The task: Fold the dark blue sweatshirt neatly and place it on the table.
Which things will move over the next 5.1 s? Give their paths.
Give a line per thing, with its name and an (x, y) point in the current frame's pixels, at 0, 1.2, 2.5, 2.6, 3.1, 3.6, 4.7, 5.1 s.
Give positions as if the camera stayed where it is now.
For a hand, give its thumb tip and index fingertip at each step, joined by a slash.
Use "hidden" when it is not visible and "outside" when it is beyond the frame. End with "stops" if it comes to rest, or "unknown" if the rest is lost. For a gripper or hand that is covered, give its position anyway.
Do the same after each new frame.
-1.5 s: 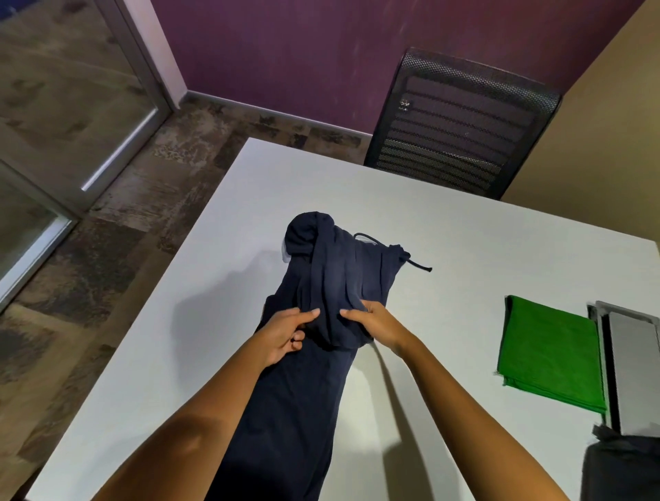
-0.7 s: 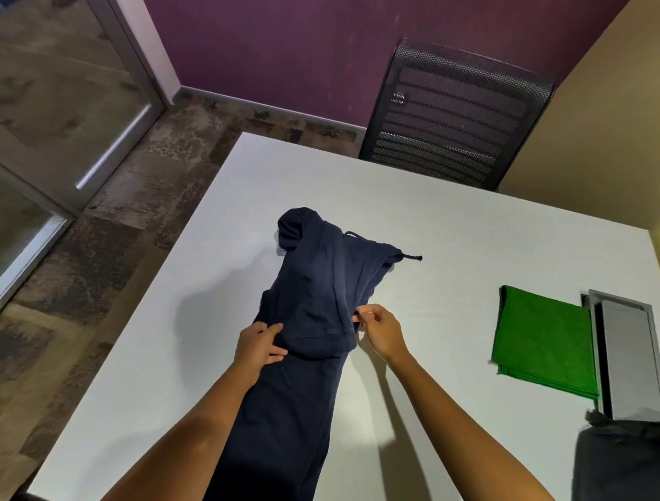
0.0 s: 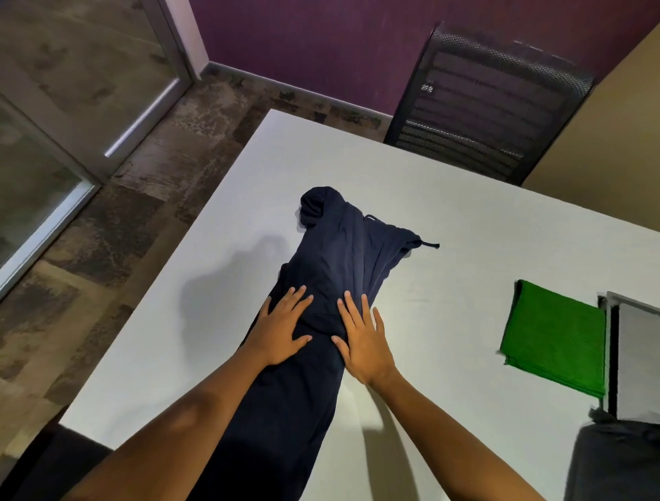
dark blue sweatshirt: (318, 325) (304, 353) (326, 355) (329, 330) (327, 308) (319, 297) (333, 295) (324, 299)
left hand: (311, 334)/(309, 293) (245, 458)/(240, 463) (281, 341)/(297, 367) (264, 283)/(299, 304) (312, 272)/(305, 266) (300, 250)/(286, 237) (345, 297)/(325, 265) (384, 300)/(326, 269)
right hand: (332, 333)/(342, 300) outside/(241, 457) (321, 367)/(317, 353) (325, 296)/(323, 285) (354, 246)/(351, 234) (337, 292)/(351, 263) (357, 310)/(381, 306) (355, 299)/(351, 287)

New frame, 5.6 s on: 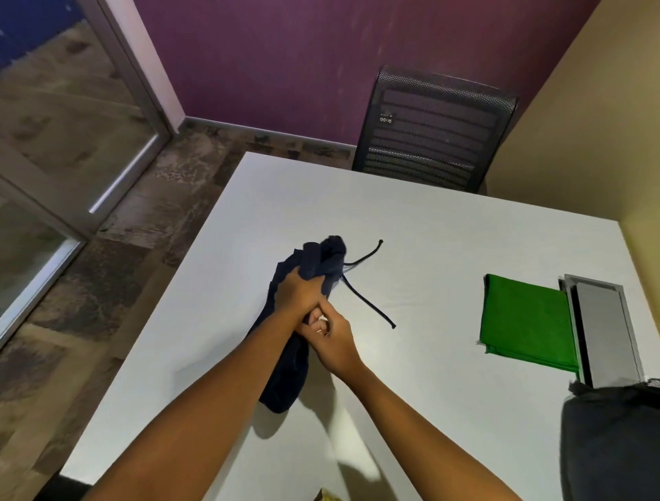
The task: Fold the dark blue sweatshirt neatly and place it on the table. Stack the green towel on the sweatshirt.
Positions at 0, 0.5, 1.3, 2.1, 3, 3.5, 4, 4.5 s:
dark blue sweatshirt: (294, 336) (293, 333) (271, 326) (265, 326) stops
green towel: (529, 321) (529, 321) (529, 321) (527, 319) (420, 355) (400, 366) (393, 377) (339, 330)
left hand: (321, 273)/(308, 275) (268, 280)/(280, 290) (299, 308)/(281, 277) (309, 333)/(290, 298) (339, 345)/(307, 306) (373, 372)/(346, 340) (371, 367)/(366, 364) (310, 322)/(318, 301)
right hand: (301, 327)/(303, 308) (332, 315)/(327, 309) (307, 341)/(331, 331) (465, 347)/(500, 339) (353, 405)/(377, 370) (413, 399)/(433, 374) (419, 388)/(423, 393) (375, 350)/(374, 346)

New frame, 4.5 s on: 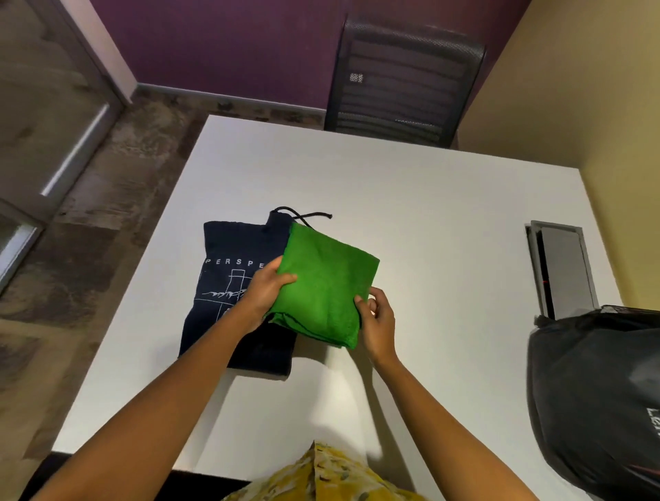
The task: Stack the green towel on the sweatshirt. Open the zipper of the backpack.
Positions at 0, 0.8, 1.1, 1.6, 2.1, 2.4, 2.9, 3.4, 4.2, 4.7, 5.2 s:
dark blue sweatshirt: (235, 289) (235, 289) (246, 293) (211, 286) (183, 288) (215, 296) stops
green towel: (323, 285) (249, 289) (246, 290) (213, 286) (190, 287) stops
black Lenovo backpack: (600, 398) (600, 398) (600, 398) (600, 398) (600, 398) (600, 398) (600, 398) (600, 398) outside (642, 367) (589, 346)
left hand: (293, 279)/(299, 258) (228, 294)/(199, 272) (270, 304)/(250, 273) (235, 305)/(217, 271) (213, 306)/(196, 270) (222, 306)/(198, 277) (316, 312)/(292, 289) (538, 351)/(503, 316) outside outside outside
right hand: (358, 302)/(357, 299) (285, 310)/(308, 296) (281, 310)/(298, 290) (249, 314)/(258, 287) (225, 322)/(242, 294) (248, 328)/(261, 307) (362, 339)/(359, 325) (596, 339)/(591, 323) outside outside outside

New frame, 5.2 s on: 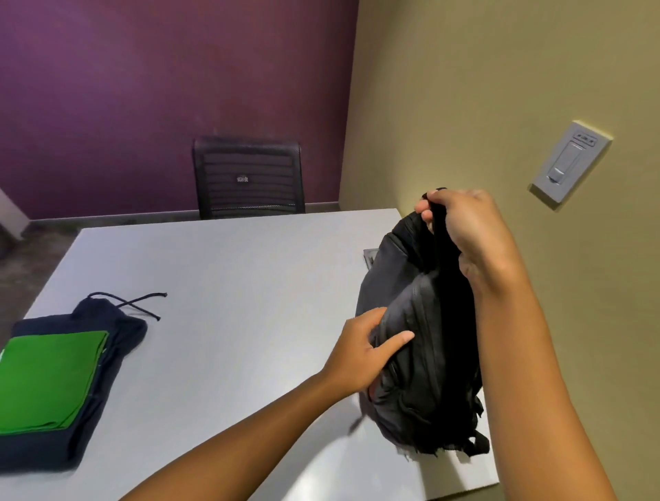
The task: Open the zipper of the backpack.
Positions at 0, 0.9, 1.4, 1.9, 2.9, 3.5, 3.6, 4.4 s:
black Lenovo backpack: (421, 331) (172, 292) (175, 313) (216, 346) (227, 381) (231, 379) stops
left hand: (408, 331)/(406, 319) (153, 235)/(170, 227) (199, 233)/(187, 283) (270, 299)/(234, 339) (268, 348)/(247, 355) (271, 337)/(246, 340) stops
right hand: (432, 197)/(420, 205) (169, 205)/(158, 201) (242, 206)/(234, 235) (298, 320)/(298, 322) (305, 349)/(306, 347) (314, 324)/(309, 326) (319, 325)/(309, 322) (306, 340)/(307, 347)

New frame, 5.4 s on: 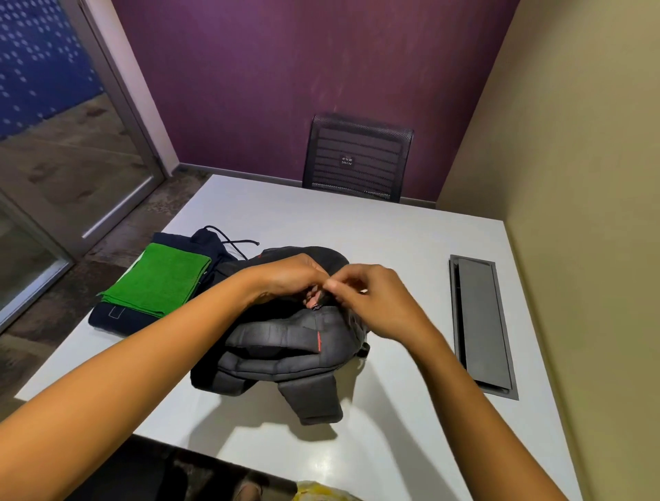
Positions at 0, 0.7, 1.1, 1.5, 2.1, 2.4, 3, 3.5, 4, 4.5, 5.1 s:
black Lenovo backpack: (289, 329) (288, 339) (288, 332) (289, 337) (292, 327) (304, 325) (309, 337) (301, 347) (297, 355) (293, 336) (303, 317)
left hand: (326, 290)/(320, 302) (328, 337)/(314, 329) (326, 316)/(326, 317) (310, 313)/(310, 316) (271, 310)/(274, 316) (207, 305)/(203, 305) (209, 334)/(208, 331) (228, 275)/(232, 284) (313, 280)/(289, 290) (304, 189)/(300, 204) (314, 174)/(313, 181)
right hand: (328, 285)/(325, 288) (331, 306)/(329, 305) (332, 298)/(327, 295) (336, 322)/(323, 309) (341, 298)/(330, 304) (366, 283)/(359, 287) (374, 282)/(366, 287) (345, 283)/(345, 286) (324, 291)/(352, 259) (297, 380)/(350, 326) (314, 343)/(351, 316)

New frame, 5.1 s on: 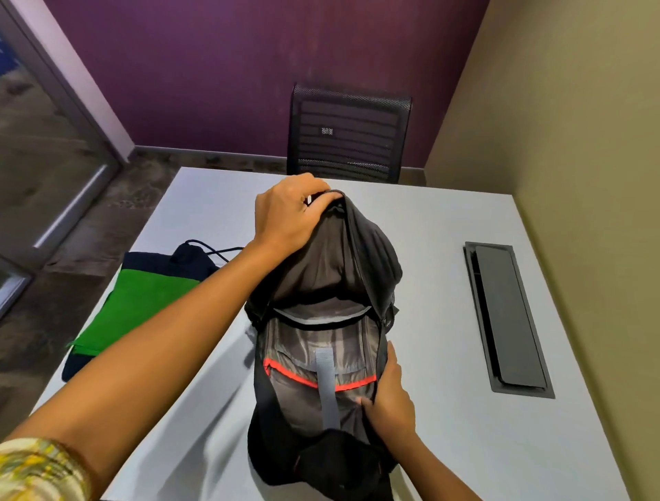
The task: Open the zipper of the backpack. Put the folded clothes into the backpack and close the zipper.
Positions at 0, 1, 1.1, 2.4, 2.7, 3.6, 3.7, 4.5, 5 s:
dark blue sweatshirt: (144, 305) (144, 305) (144, 305) (144, 305) (150, 317) (141, 345) (138, 347) (147, 368) (131, 368)
green towel: (134, 305) (134, 305) (134, 305) (134, 305) (141, 310) (116, 339) (116, 340) (133, 356) (122, 361)
black Lenovo backpack: (325, 346) (314, 322) (315, 328) (307, 307) stops
left hand: (333, 188)/(330, 194) (318, 176)/(291, 199) (318, 183)/(294, 202) (194, 314)/(177, 298) (193, 339)/(144, 300) (69, 386)/(115, 340) (86, 390)/(117, 340) (73, 339)/(74, 379) (58, 343)/(77, 345)
right hand: (345, 380)/(382, 340) (267, 341)/(294, 303) (266, 340)/(295, 303) (209, 294)/(206, 286) (173, 297)/(172, 289) (111, 312)/(122, 286) (105, 315)/(121, 281) (109, 327)/(135, 315) (104, 330)/(115, 309)

